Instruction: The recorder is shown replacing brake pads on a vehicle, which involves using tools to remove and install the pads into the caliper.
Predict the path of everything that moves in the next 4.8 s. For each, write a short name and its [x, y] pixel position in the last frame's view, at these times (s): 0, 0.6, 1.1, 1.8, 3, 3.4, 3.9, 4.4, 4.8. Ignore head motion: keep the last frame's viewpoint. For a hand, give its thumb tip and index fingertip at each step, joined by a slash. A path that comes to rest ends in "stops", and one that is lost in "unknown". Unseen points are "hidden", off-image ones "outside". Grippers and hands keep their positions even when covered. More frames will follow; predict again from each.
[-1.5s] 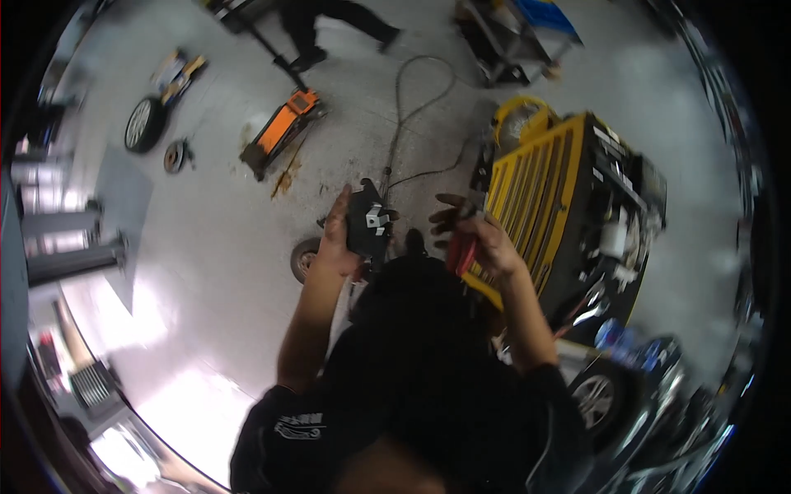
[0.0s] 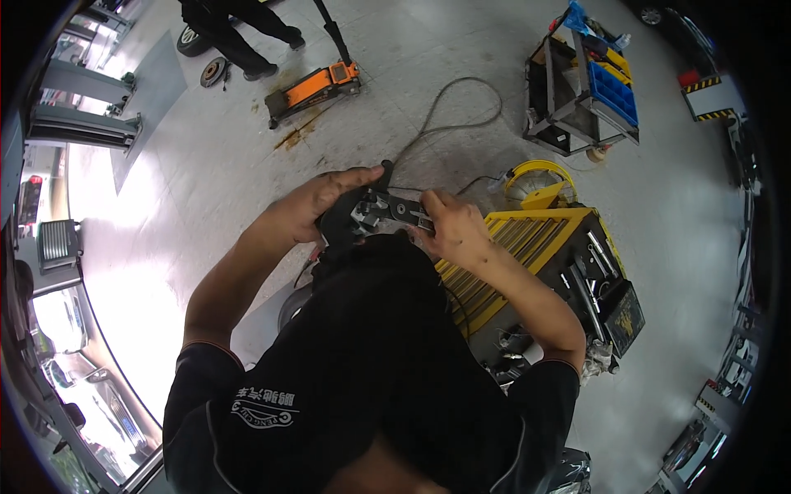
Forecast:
black brake pad with metal clip: [351, 214] [308, 208] [294, 176] [290, 166] [266, 197] [260, 201] [256, 207] [263, 215] [263, 201]
red-handled pliers: [423, 219] [398, 197] [369, 171] [351, 158] [343, 184] [339, 194] [341, 201] [342, 207] [336, 198]
left hand: [338, 214]/[388, 177] [308, 173]/[350, 160] [276, 143]/[315, 136] [279, 127]/[300, 127] [234, 158]/[264, 145] [231, 158]/[261, 147] [231, 165]/[264, 148] [236, 165]/[269, 155] [232, 157]/[264, 143]
right hand: [425, 226]/[425, 204] [406, 208]/[405, 188] [376, 180]/[380, 167] [360, 164]/[364, 155] [354, 196]/[331, 143] [346, 209]/[330, 165] [349, 213]/[338, 186] [355, 214]/[333, 172] [352, 199]/[330, 161]

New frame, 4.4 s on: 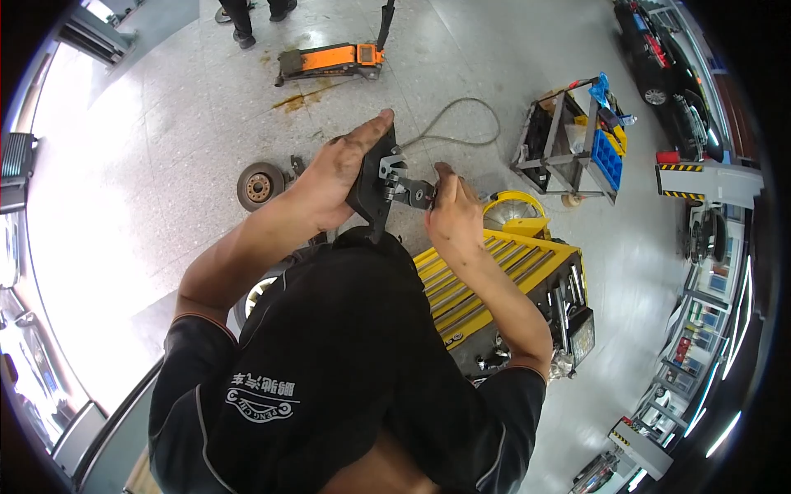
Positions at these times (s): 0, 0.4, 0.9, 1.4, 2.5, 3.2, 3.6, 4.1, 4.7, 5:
black brake pad with metal clip: [373, 180] [371, 165] [372, 178] [373, 183] [376, 184] [345, 148] [370, 181] [386, 200] [353, 190] [324, 205]
red-handled pliers: [429, 196] [426, 187] [422, 204] [418, 211] [417, 215] [464, 250] [485, 314] [500, 344] [533, 339] [533, 339]
left hand: [377, 117]/[393, 121] [369, 106]/[385, 106] [375, 149]/[391, 128] [383, 158]/[393, 140] [419, 151]/[390, 160] [347, 111]/[346, 110] [390, 145]/[389, 160] [407, 179]/[407, 193] [364, 166]/[364, 183] [330, 174]/[334, 185]
right hand: [432, 206]/[439, 164] [434, 192]/[442, 153] [419, 214]/[428, 181] [417, 217]/[417, 196] [411, 219]/[406, 188] [452, 229]/[446, 236] [493, 285]/[492, 294] [502, 327]/[512, 338] [505, 284]/[517, 290] [407, 297]/[409, 293]

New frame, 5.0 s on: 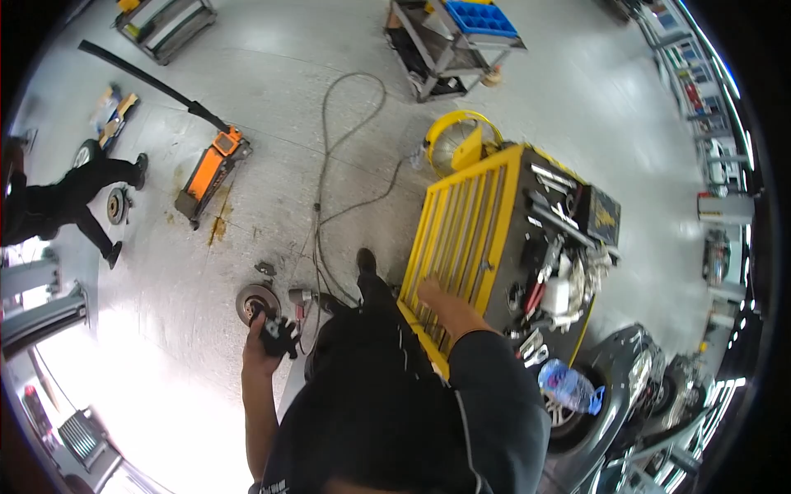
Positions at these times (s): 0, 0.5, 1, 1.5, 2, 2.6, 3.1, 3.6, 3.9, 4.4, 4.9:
black brake pad with metal clip: [277, 335] [273, 340] [317, 282] [355, 296] [378, 281] [394, 261] [435, 291] [410, 299] [406, 309] stops
screwdriver with red and black handle: hidden hidden hidden hidden hidden [479, 374] [503, 361] [476, 343] [464, 338] [465, 322] [465, 314]
left hand: [257, 314]/[271, 311] [258, 320]/[269, 318] [315, 270]/[320, 267] [365, 282]/[366, 281] [384, 256]/[391, 263] [393, 233]/[408, 244] [431, 231]/[464, 286] [408, 250]/[436, 280] [396, 251]/[436, 290] [387, 247]/[431, 291] [406, 285]/[425, 293]
right hand: [424, 302]/[424, 296] [413, 305]/[417, 300] [325, 293]/[325, 259] [497, 272]/[508, 269] [541, 256]/[552, 258] [490, 358]/[503, 354] [510, 389]/[509, 363] [490, 376]/[484, 344] [472, 365]/[467, 330] [476, 345]/[475, 320] [461, 337]/[466, 305]

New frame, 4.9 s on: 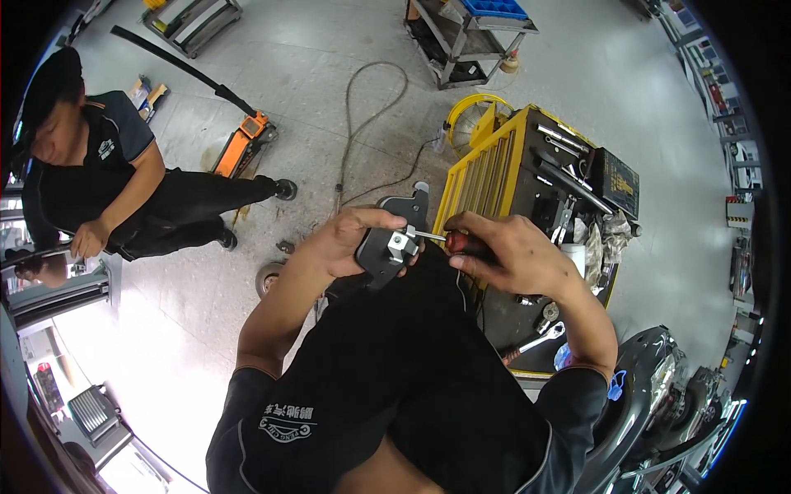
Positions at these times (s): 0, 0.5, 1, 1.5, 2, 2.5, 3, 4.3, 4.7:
black brake pad with metal clip: [393, 241] [389, 235] [387, 217] [362, 217] [348, 213] [328, 200] [322, 198] [330, 206] [331, 231]
screwdriver with red and black handle: [456, 241] [444, 241] [431, 225] [410, 224] [395, 221] [376, 210] [368, 206] [381, 193] [381, 215]
left hand: [395, 211]/[419, 227] [376, 181]/[413, 203] [354, 170]/[388, 182] [332, 172]/[362, 180] [320, 170]/[346, 178] [297, 162]/[325, 166] [289, 165]/[320, 165] [290, 168]/[330, 174] [289, 186]/[345, 201]
right hand: [451, 265]/[458, 233] [426, 259]/[442, 240] [417, 241]/[435, 227] [396, 247]/[408, 223] [384, 242]/[393, 220] [367, 231]/[380, 206] [357, 230]/[373, 208] [390, 208]/[391, 184] [394, 224]/[400, 190]

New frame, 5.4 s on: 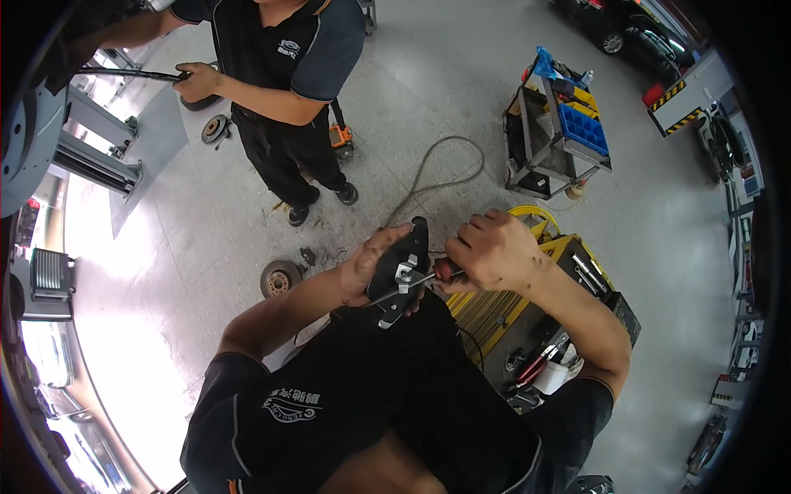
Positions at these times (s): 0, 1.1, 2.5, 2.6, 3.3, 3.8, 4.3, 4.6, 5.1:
black brake pad with metal clip: [399, 273] [401, 276] [337, 258] [336, 262] [299, 279] [290, 253] [229, 237] [250, 237] [239, 230]
screwdriver with red and black handle: [442, 269] [439, 262] [482, 334] [491, 352] hidden hidden hidden hidden hidden
left hand: [383, 231]/[424, 237] [395, 231]/[428, 256] [343, 233]/[346, 243] [341, 236]/[345, 248] [295, 260]/[305, 265] [273, 230]/[291, 231] [188, 228]/[219, 203] [252, 235]/[246, 209] [233, 242]/[244, 228]
right hand: [445, 286]/[463, 253] [432, 274]/[445, 241] [479, 324]/[471, 328] [492, 342]/[482, 346] [520, 334]/[516, 335] [332, 252]/[338, 251] [233, 266]/[241, 222] [234, 266]/[236, 222] [246, 244]/[250, 229]

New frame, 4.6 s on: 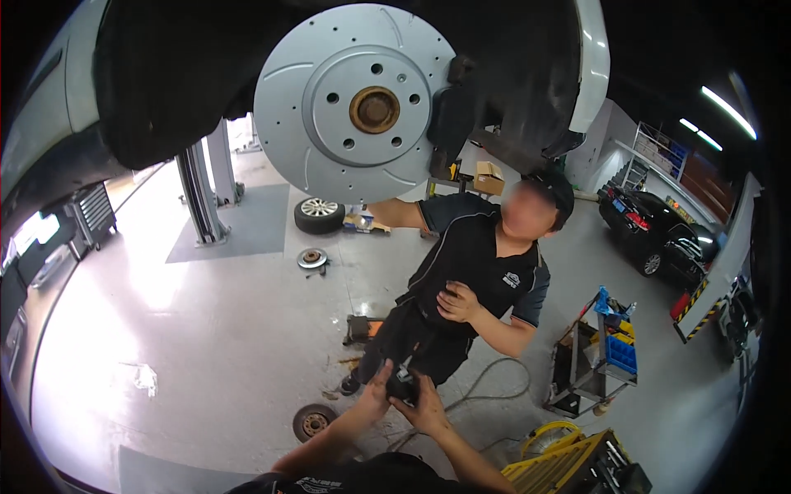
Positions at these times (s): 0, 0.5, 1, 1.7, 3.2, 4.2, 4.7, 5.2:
black brake pad with metal clip: [402, 384] [404, 375] [410, 335] [440, 270] hidden hidden hidden hidden
left hand: [394, 383]/[392, 360] [396, 382]/[397, 375] [394, 344]/[386, 336] [385, 245]/[374, 188] outside outside outside unknown
right hand: [391, 401]/[412, 370] [415, 389]/[417, 379] [435, 337]/[412, 340] [449, 289]/[441, 263] outside outside unknown

